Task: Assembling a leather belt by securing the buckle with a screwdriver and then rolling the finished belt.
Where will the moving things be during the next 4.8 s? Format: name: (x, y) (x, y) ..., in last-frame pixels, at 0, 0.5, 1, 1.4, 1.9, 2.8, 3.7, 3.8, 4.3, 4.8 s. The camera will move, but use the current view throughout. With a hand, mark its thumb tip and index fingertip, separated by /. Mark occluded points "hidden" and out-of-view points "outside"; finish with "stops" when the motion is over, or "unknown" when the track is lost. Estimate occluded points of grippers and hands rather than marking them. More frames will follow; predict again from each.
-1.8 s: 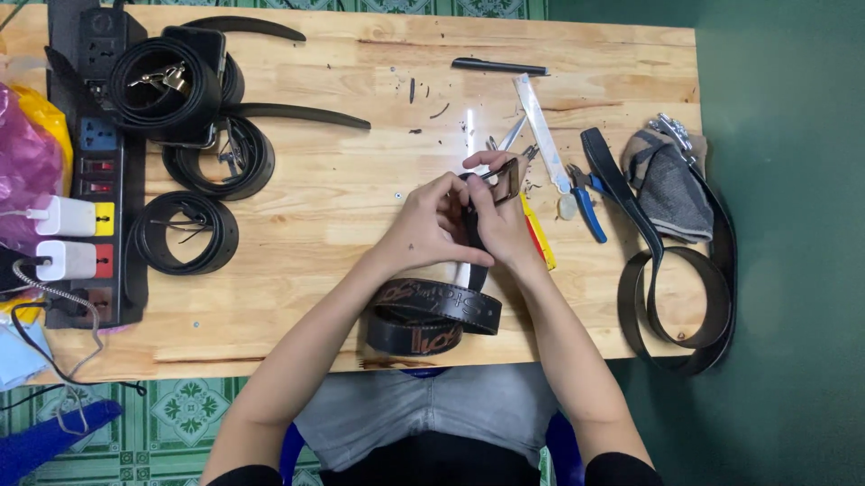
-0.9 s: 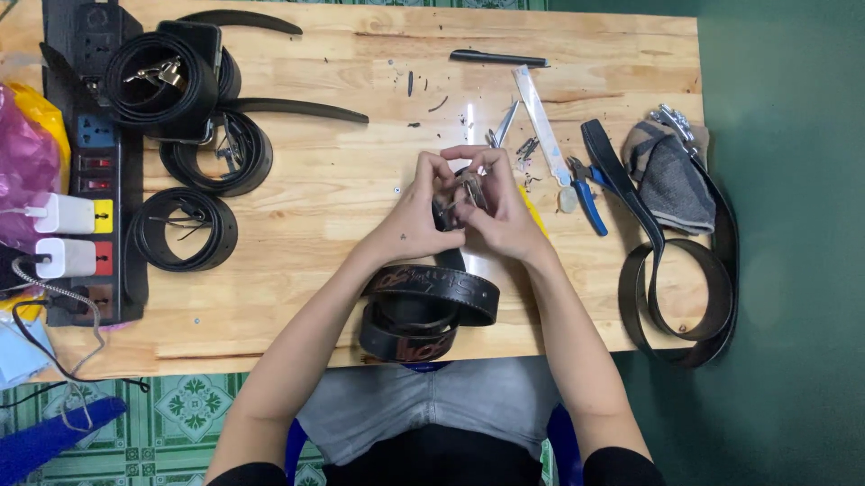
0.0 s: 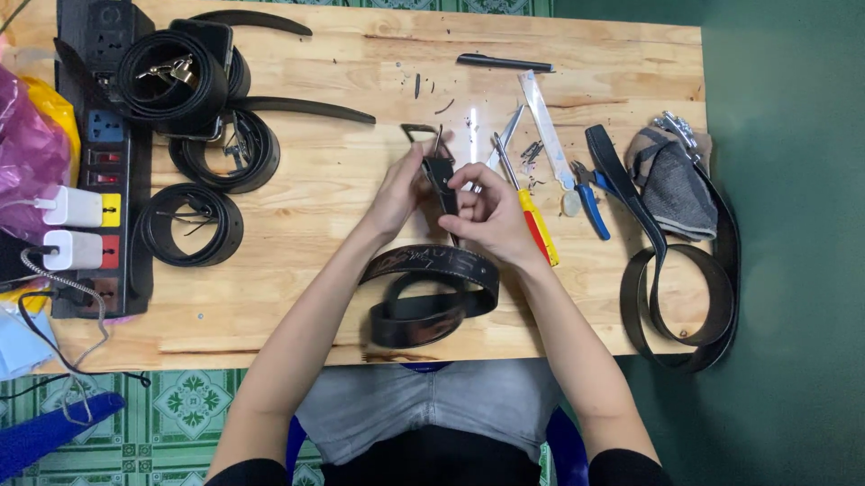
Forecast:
black leather belt strap with lettering: (430, 277) (437, 274) (428, 252) (428, 246) (406, 236) (394, 236) stops
metal buckle with leather tab: (426, 144) (443, 137) (401, 111) (399, 114) (414, 103) (377, 97) (376, 103) stops
yellow and red screwdriver: (527, 207) (527, 207) (516, 187) (509, 166) (493, 173) (463, 176) (475, 159) (476, 163) (473, 166) (467, 167)
small silver screw: hidden hidden hidden (409, 130) (414, 128) (387, 126) (396, 129) hidden hidden hidden
left hand: (418, 143)/(454, 147) (456, 177)/(455, 147) (409, 135)/(416, 124) (390, 123)/(407, 127) (404, 124)/(415, 130) (376, 111)/(381, 132) (389, 118)/(384, 138) stops
right hand: (440, 225)/(453, 193) (436, 202)/(464, 190) (501, 190)/(516, 171) (509, 176)/(505, 154) (493, 199)/(495, 163) (470, 206)/(469, 160) (508, 157)/(524, 160) (508, 158)/(525, 161) (509, 157)/(526, 158) (499, 159)/(526, 157)

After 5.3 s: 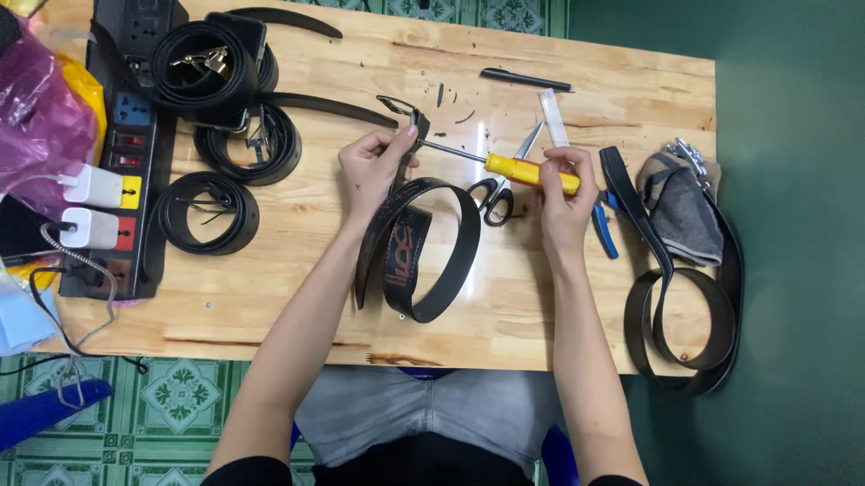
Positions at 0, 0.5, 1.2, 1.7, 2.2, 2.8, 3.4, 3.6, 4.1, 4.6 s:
right hand: (550, 161)/(551, 153) (545, 169)/(559, 142) (551, 161)/(562, 140) (555, 173)/(563, 141) (565, 158)/(561, 143) (564, 159)/(568, 135) (565, 166)/(562, 152) (569, 162)/(559, 144) (559, 163)/(571, 134) (565, 169)/(571, 133)

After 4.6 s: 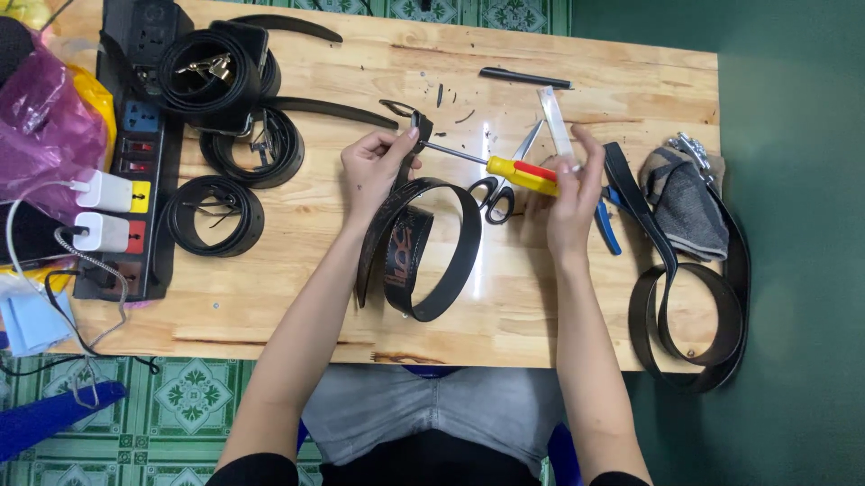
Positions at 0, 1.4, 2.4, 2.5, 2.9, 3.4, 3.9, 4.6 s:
black leather belt strap with lettering: (411, 239) (412, 246) (426, 252) (427, 254) (435, 248) stops
metal buckle with leather tab: (407, 113) (427, 124) (452, 137) (456, 139) (464, 149) stops
yellow and red screwdriver: (504, 167) (524, 151) (525, 159) stops
small silver screw: hidden (432, 148) (460, 160) (461, 165) (474, 177) stops
left hand: (418, 130)/(412, 146) (423, 129)/(420, 150) (452, 152)/(443, 168) (453, 158)/(446, 172) (467, 179)/(461, 180) (472, 179)/(465, 181) stops
right hand: (563, 166)/(569, 131) (543, 180)/(543, 141) (489, 178)/(488, 174) (478, 178)/(476, 173) (470, 183)/(475, 177) (470, 183)/(477, 180) (468, 183)/(477, 180) (476, 182)/(478, 181)

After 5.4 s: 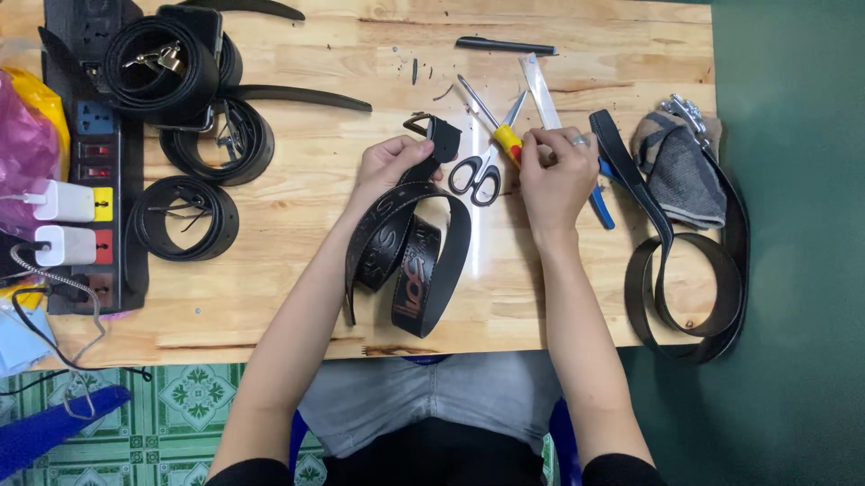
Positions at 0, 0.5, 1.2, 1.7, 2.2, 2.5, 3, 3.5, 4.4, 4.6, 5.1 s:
metal buckle with leather tab: (432, 130) (441, 131) (457, 155) (470, 165) (467, 162) (470, 156) (464, 160) (460, 163) stops
left hand: (435, 142)/(428, 156) (444, 149)/(437, 161) (450, 180)/(454, 182) (452, 180)/(462, 169) (449, 188)/(462, 155) (439, 188)/(457, 154) (448, 174)/(456, 169) (451, 171)/(455, 164) stops
right hand: (531, 133)/(530, 131) (490, 144)/(497, 133) (468, 166)/(467, 135) (465, 167)/(470, 141) (469, 158)/(472, 136) (474, 155)/(483, 127) (470, 167)/(471, 136) (460, 168)/(467, 135) (462, 177)/(470, 140) stops

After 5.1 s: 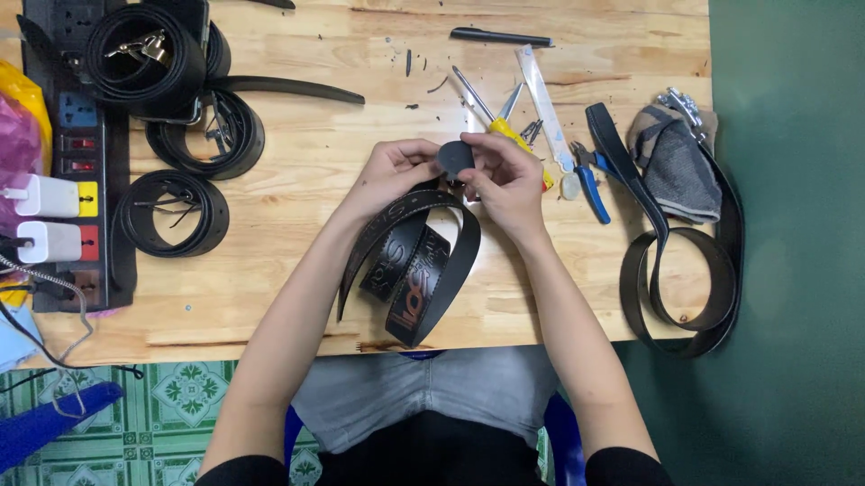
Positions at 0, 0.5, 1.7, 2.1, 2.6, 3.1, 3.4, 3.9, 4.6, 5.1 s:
black leather belt strap with lettering: (412, 257) (410, 256) (395, 237) (422, 248) (434, 252) (445, 258) (441, 253) (416, 238) (401, 244) (370, 261)
metal buckle with leather tab: (456, 161) (515, 137) (453, 157) hidden hidden hidden (448, 140) (460, 137) (480, 136) (459, 151)
left hand: (448, 168)/(454, 154) (442, 152)/(445, 140) (397, 126)/(396, 116) (479, 145)/(481, 129) (532, 136)/(538, 137) (535, 119)/(541, 122) (456, 141)/(459, 127) (366, 227)/(350, 203) (382, 221)/(374, 212) (317, 302)/(326, 262)
right hand: (457, 172)/(466, 135) (516, 141)/(544, 115) (449, 183)/(457, 175) (441, 206)/(443, 180) (442, 196)/(444, 162) (447, 198)/(458, 177) (449, 188)/(445, 165) (451, 179)/(456, 124) (465, 163)/(480, 111) (455, 174)/(452, 134)

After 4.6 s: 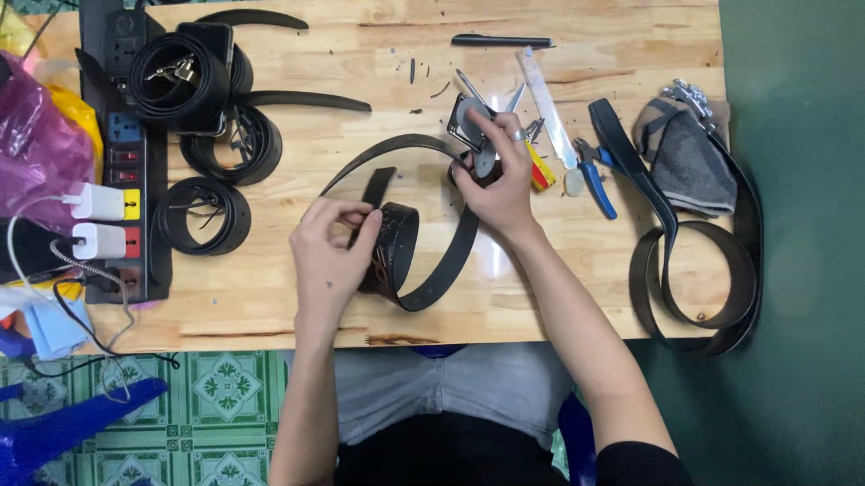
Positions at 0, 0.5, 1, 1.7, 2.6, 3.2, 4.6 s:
black leather belt strap with lettering: (399, 236) (361, 248) (387, 223) (384, 220) (383, 217) (396, 209) (406, 228)
metal buckle with leather tab: (472, 132) (454, 148) (463, 147) (456, 126) (434, 136) (449, 140) (438, 157)
left hand: (379, 215)/(372, 207) (310, 284)/(321, 249) (405, 174)/(419, 132) (409, 185)/(440, 144) (420, 156)/(439, 132) (435, 163)/(416, 80) (431, 147)/(440, 122)
right hand: (460, 160)/(470, 108) (452, 170)/(445, 132) (456, 160)/(451, 125) (470, 153)/(468, 106) (421, 168)/(435, 134) (456, 148)/(451, 120) (445, 160)/(456, 155)

